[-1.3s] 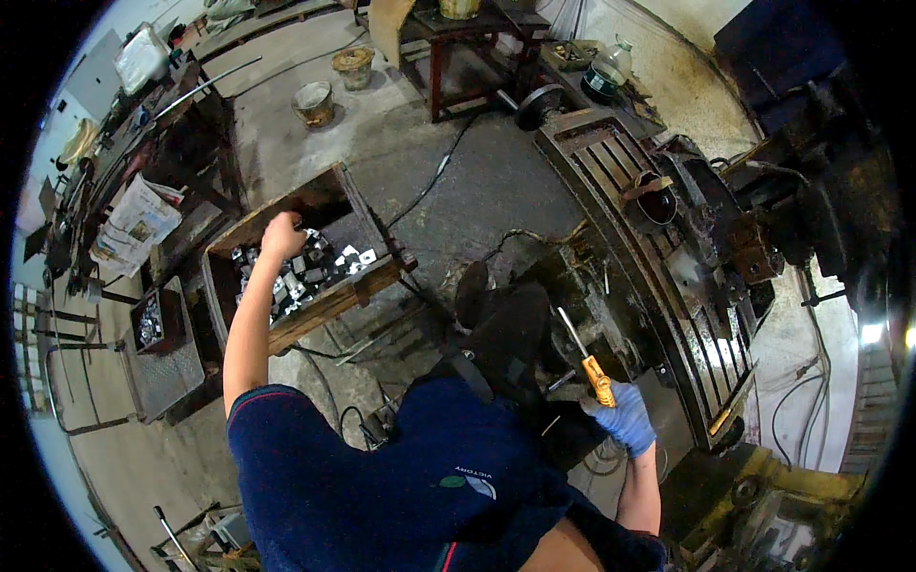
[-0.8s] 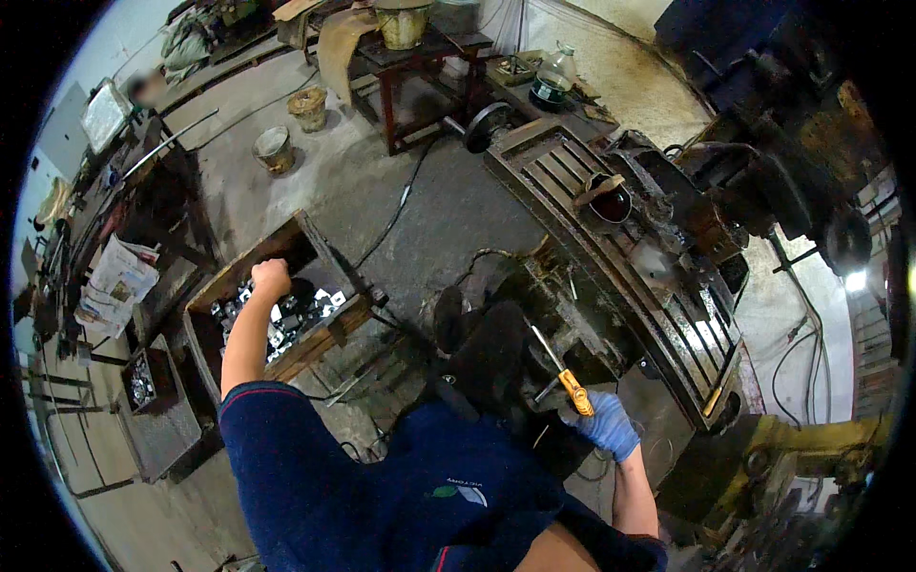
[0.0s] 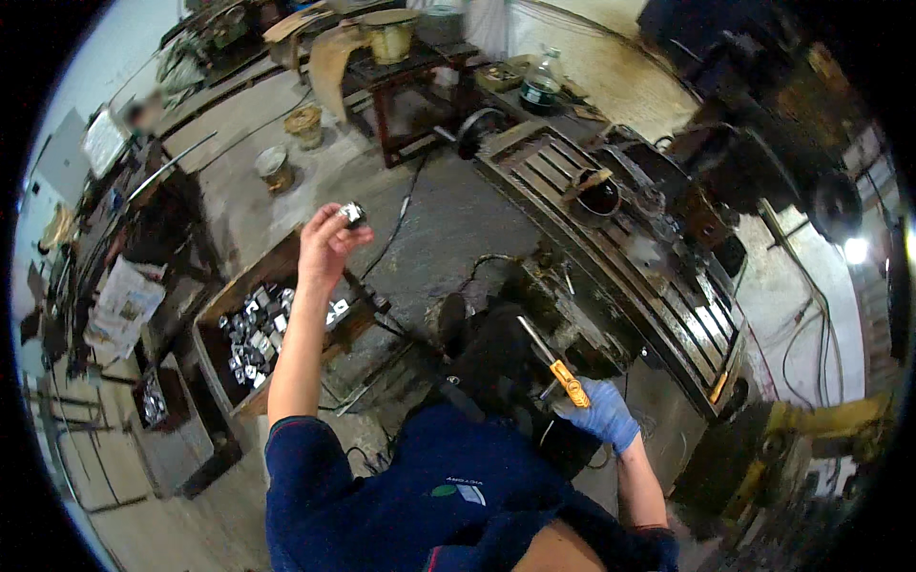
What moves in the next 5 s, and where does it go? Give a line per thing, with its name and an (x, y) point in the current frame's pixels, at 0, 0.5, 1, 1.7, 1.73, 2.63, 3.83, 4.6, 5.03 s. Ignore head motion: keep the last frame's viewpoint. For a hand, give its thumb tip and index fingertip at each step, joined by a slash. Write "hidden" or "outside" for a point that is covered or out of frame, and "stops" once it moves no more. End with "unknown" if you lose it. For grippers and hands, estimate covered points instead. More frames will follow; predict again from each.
yellow-handled screwdriver: (560, 369) (570, 370) (657, 334) (650, 348) stops
small metal block: (352, 216) (527, 312) (654, 255) (669, 242) (671, 243) (662, 235) (679, 241) stops
long machine feed lever: hidden hidden hidden hidden hidden (868, 337) (822, 330) (812, 324) (828, 351)
left hand: (343, 216)/(345, 207) (506, 305)/(511, 300) (634, 257)/(646, 246) (654, 245)/(657, 239) (655, 245)/(658, 239) (650, 242)/(643, 229) (610, 253)/(621, 248) (488, 229)/(495, 221) (354, 205)/(355, 195)
right hand: (555, 408)/(568, 393) (567, 402)/(587, 405) (640, 349)/(643, 348) (659, 403)/(659, 399) (661, 404)/(662, 401) unknown

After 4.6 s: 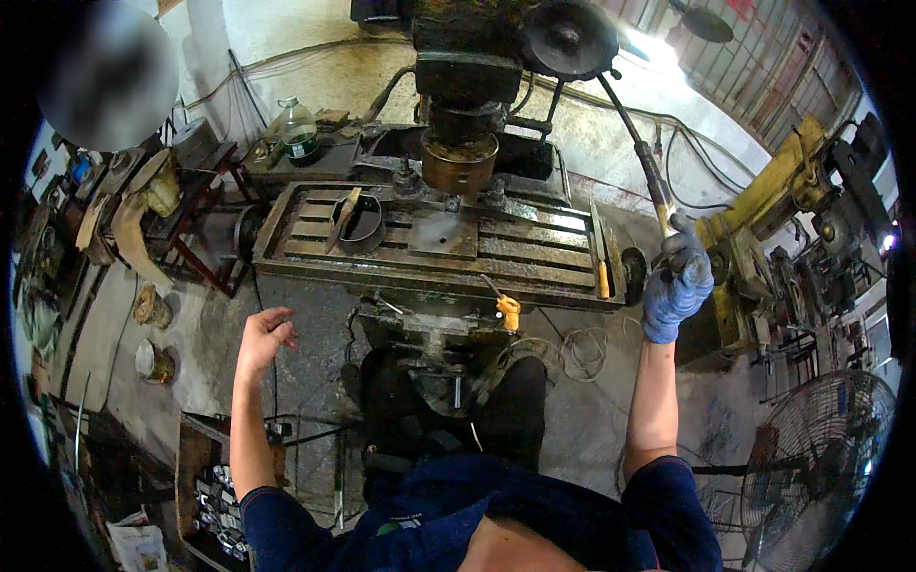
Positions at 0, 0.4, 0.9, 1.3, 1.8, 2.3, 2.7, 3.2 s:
yellow-handled screwdriver: (504, 303) (504, 303) (504, 303) (504, 303) (504, 303) (504, 303) (511, 295) (470, 249)
small metal block: hidden hidden hidden hidden hidden hidden (162, 448) (214, 359)
long machine feed lever: (647, 160) (689, 166) (708, 135) (758, 127) (736, 95) (717, 71) stops
left hand: (289, 326)/(292, 314) (195, 381)/(192, 372) (221, 470)/(209, 465) (228, 464)/(225, 457) (219, 449)/(219, 452) (228, 455)/(216, 450) (154, 454)/(159, 452) (194, 357)/(199, 357)
right hand: (695, 258)/(674, 268) (714, 240)/(710, 226) (740, 211)/(746, 194) (802, 181)/(796, 163) (804, 172)/(804, 133) (515, 331)/(520, 326) (495, 320)/(505, 309) (472, 283)/(500, 280)

